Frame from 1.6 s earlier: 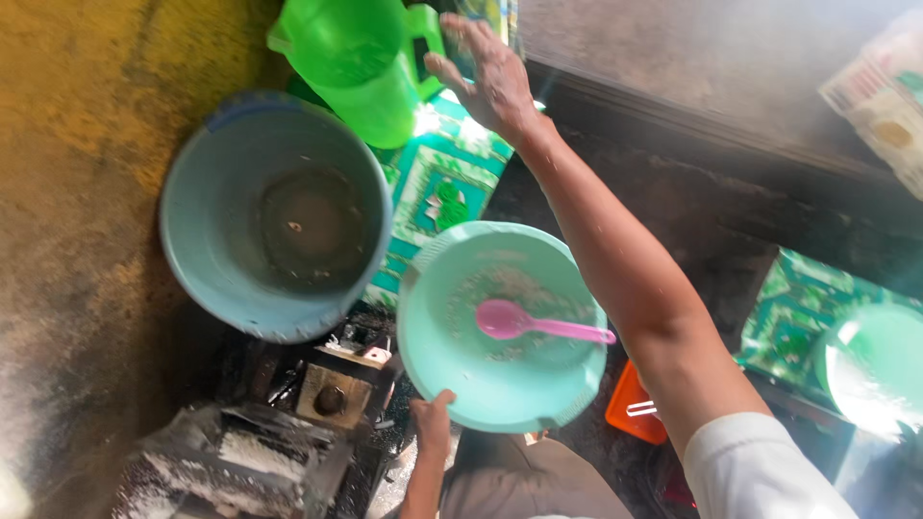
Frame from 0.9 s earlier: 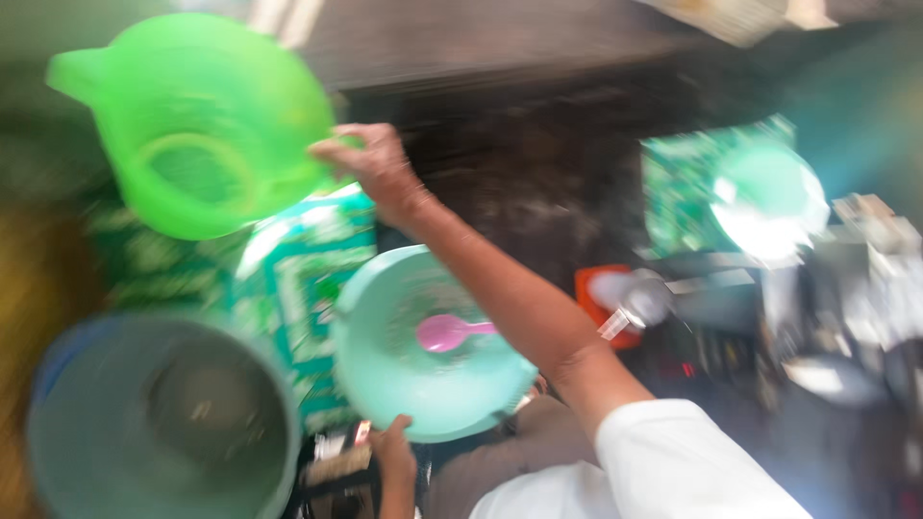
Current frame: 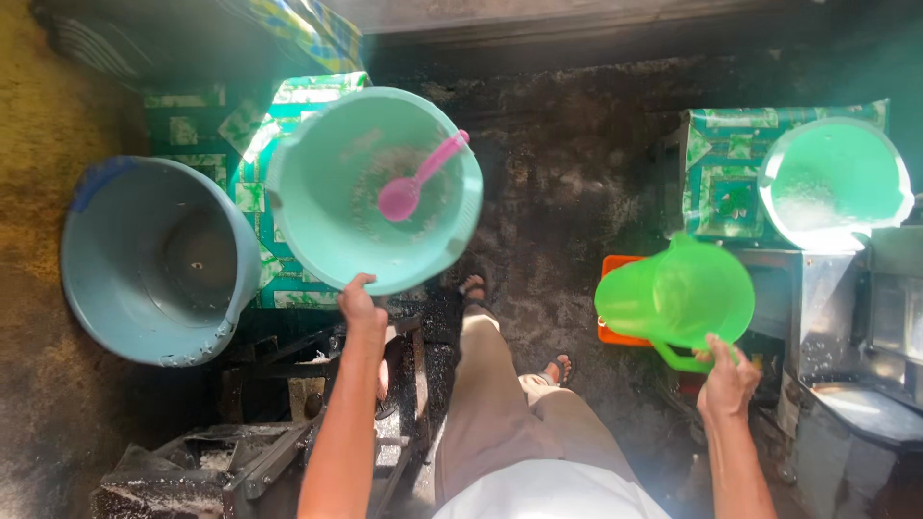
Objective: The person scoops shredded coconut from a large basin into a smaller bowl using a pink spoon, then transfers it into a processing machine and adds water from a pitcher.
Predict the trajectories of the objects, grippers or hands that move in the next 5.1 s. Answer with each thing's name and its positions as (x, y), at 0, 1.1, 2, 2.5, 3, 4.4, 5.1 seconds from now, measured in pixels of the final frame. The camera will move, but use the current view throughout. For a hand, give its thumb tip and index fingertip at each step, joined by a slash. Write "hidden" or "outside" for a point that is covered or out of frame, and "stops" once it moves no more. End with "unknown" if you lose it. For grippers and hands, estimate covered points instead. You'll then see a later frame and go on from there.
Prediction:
green plastic pitcher: (678, 298) (611, 302) (557, 266) (596, 281) (590, 283) (644, 297) (653, 296)
metal mesh strainer: (675, 303) (675, 303) (675, 303) (672, 299) (628, 285) (669, 293) (677, 292)
translucent white pitcher: (659, 302) (659, 302) (659, 302) (659, 302) (659, 302) (672, 388) (669, 413)
left hand: (375, 284)/(369, 285) (535, 345)/(534, 337) (562, 298)/(563, 299) (601, 311)/(601, 308) (592, 327)/(580, 322) (641, 333)/(634, 328) (664, 331)/(652, 331)
right hand: (710, 338)/(711, 344) (629, 342)/(613, 351) (632, 313)/(631, 315) (648, 330)/(642, 330) (600, 333)/(611, 326) (675, 415)/(670, 423) (669, 449)/(673, 445)

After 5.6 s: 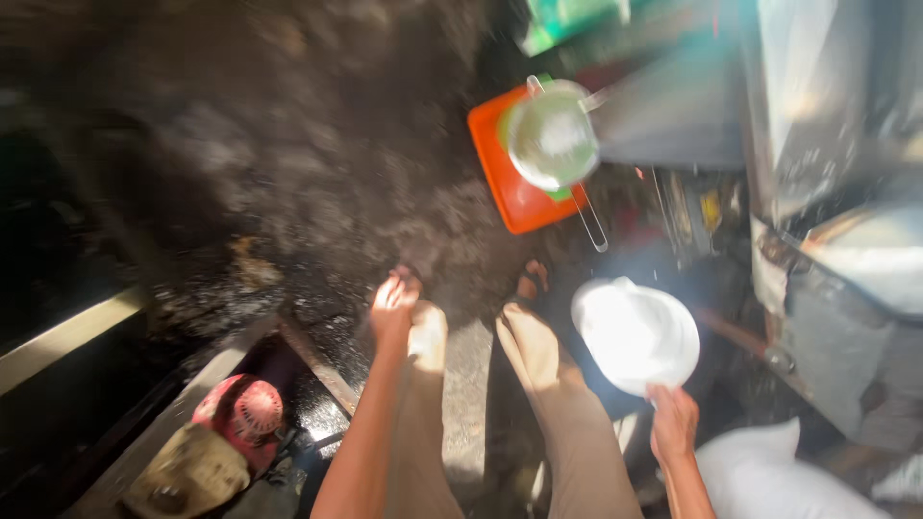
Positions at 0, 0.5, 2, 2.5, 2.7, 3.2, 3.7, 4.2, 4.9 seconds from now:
translucent white pitcher: (637, 336) (497, 331) outside outside outside outside outside hidden hidden
left hand: (420, 293)/(400, 274) outside unknown
right hand: (652, 397)/(653, 413) (531, 358)/(527, 338) outside unknown

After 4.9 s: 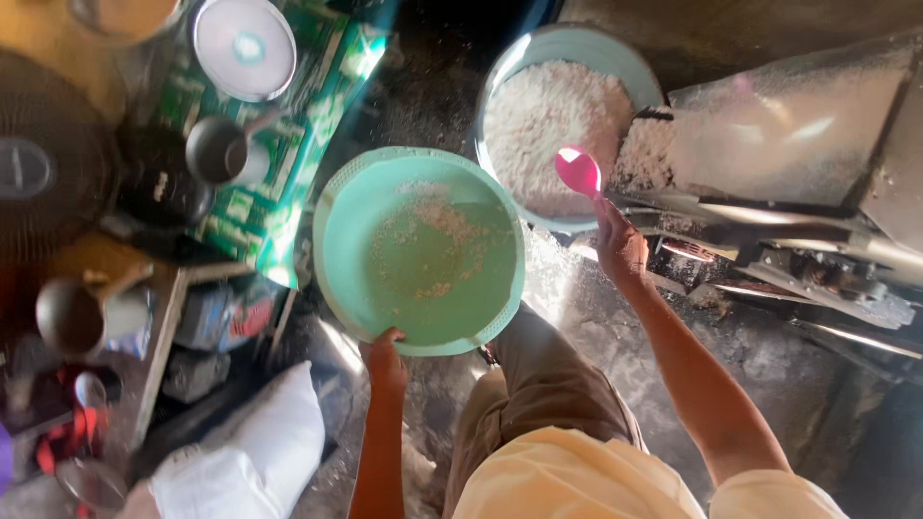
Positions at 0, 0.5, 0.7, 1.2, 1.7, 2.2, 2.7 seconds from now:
mint green plastic bowl: (418, 251) (450, 124) (472, 111) (461, 34) (404, 41) (303, 91) (111, 223)
pink plastic spoon: (587, 183) (555, 67) (523, 14) outside outside (369, 96) (192, 252)
left hand: (403, 331)/(380, 327) (402, 181)/(377, 170) (403, 150)/(376, 142) (358, 57)/(364, 56) (316, 93)/(310, 72) (249, 178)/(218, 155) (81, 346)/(43, 320)
right hand: (592, 204)/(589, 186) (584, 127)/(575, 101) (560, 71)/(541, 37) (522, 47)/(517, 49) (518, 28)/(474, 4) (447, 120)/(405, 99) (265, 247)/(219, 246)

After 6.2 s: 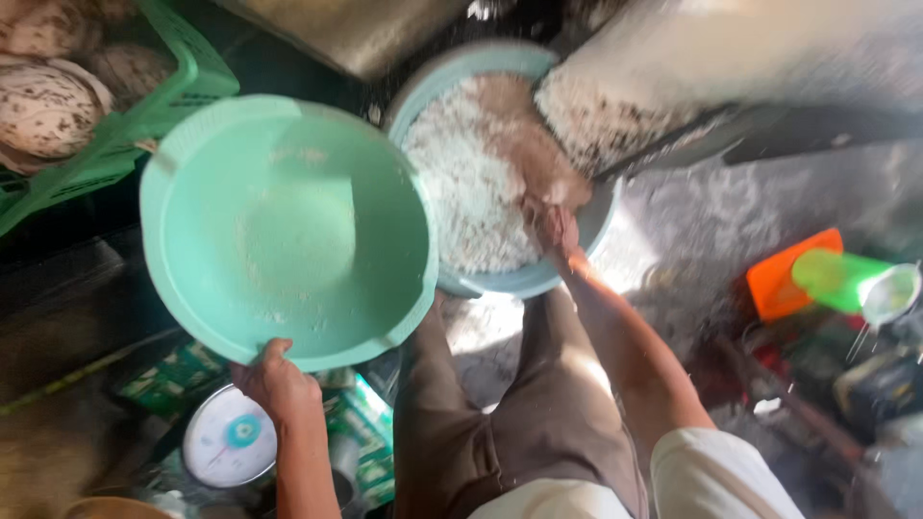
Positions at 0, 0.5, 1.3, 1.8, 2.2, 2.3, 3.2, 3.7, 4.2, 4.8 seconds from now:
mint green plastic bowl: (288, 231) (309, 197) (300, 193) (318, 183) (401, 201) (394, 199) (321, 205) (415, 197) (292, 222) (311, 207)
pink plastic spoon: hidden (534, 209) (529, 210) (526, 210) (489, 139) (534, 111) (532, 199) (492, 146) (523, 213) (513, 197)
left hand: (284, 355)/(251, 343) (290, 319)/(245, 280) (277, 293)/(238, 270) (300, 300)/(261, 260) (351, 299)/(326, 267) (347, 302)/(318, 275) (283, 318)/(245, 279) (360, 283)/(339, 274) (249, 334)/(220, 305) (275, 316)/(234, 284)
right hand: (524, 215)/(522, 215) (546, 230)/(544, 220) (550, 232)/(546, 242) (539, 229)/(536, 238) (553, 225)/(537, 197) (569, 202)/(558, 177) (547, 213)/(536, 212) (547, 229)/(543, 216) (534, 239)/(527, 246) (528, 225)/(524, 221)

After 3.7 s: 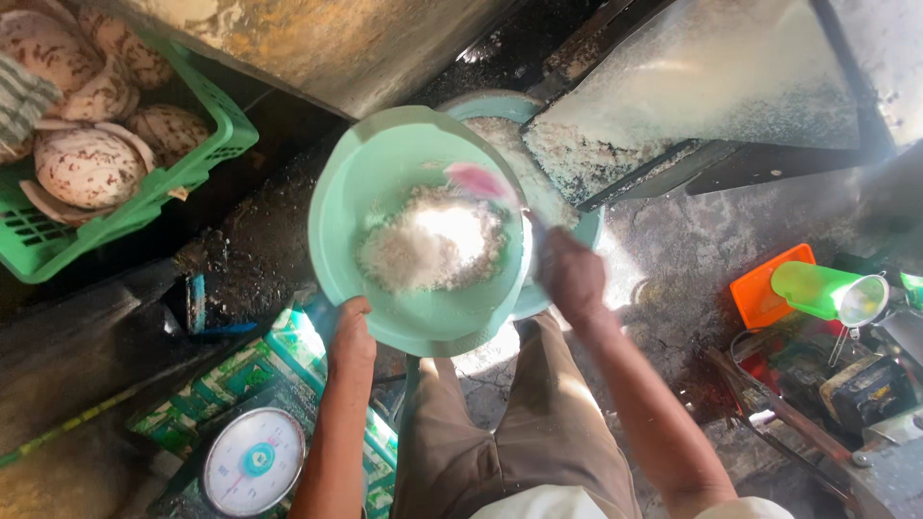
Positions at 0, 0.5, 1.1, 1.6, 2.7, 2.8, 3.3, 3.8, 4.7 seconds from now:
mint green plastic bowl: (420, 231) (308, 258) (325, 243) (418, 231) (307, 255) (311, 254) (375, 237) (443, 235) (306, 336)
pink plastic spoon: (486, 186) (514, 242) (506, 229) (495, 213) (495, 255) (502, 257) (533, 233) (516, 168) (530, 220)
left hand: (373, 308)/(354, 301) (273, 357)/(247, 332) (299, 340)/(262, 313) (369, 313)/(351, 300) (286, 353)/(239, 334) (294, 348)/(247, 328) (343, 332)/(310, 304) (390, 328)/(360, 289) (355, 471)/(331, 476)
right hand: (536, 255)/(533, 244) (525, 265)/(519, 271) (520, 253)/(515, 249) (539, 249)/(522, 229) (499, 260)/(497, 259) (503, 260)/(502, 259) (572, 265)/(564, 254) (571, 255)/(557, 232) (587, 251)/(574, 237)

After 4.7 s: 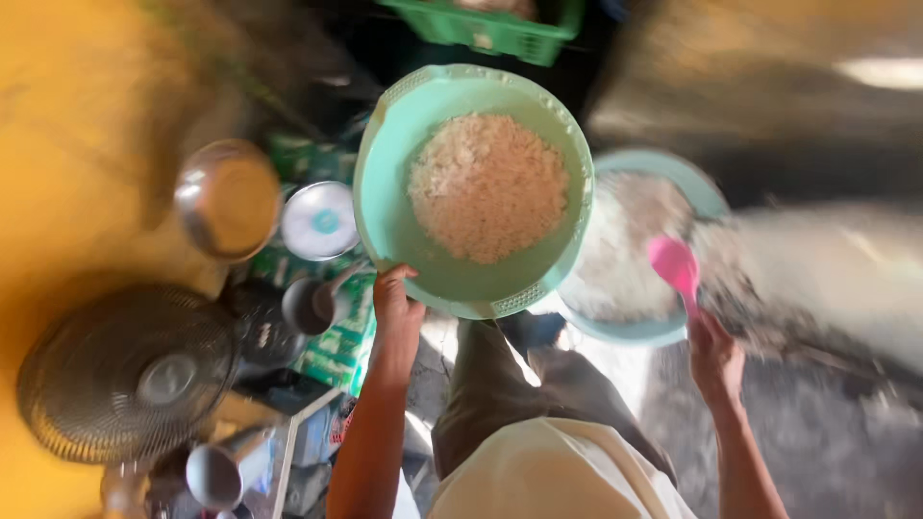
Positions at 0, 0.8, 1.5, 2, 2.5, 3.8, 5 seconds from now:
mint green plastic bowl: (473, 190) (224, 199) (232, 227) (232, 227) (232, 227) (215, 197) (276, 196)
pink plastic spoon: (679, 275) (577, 257) (621, 279) (626, 281) (592, 270) (596, 302) (507, 293)
small gray dipper cup with long handle: (313, 306) (313, 306) (313, 306) (313, 306) (313, 306) (313, 306) (334, 307)
left hand: (419, 277)/(401, 265) (233, 269)/(221, 264) (238, 295)/(267, 320) (411, 386)/(422, 401) (427, 403)/(432, 423) (215, 249)/(240, 251) (312, 434)/(300, 428)
right hand: (695, 328)/(691, 316) (607, 293)/(608, 283) (643, 317)/(645, 308) (646, 306)/(644, 296) (617, 292)/(617, 284) (600, 329)/(612, 319) (353, 316)/(374, 312)

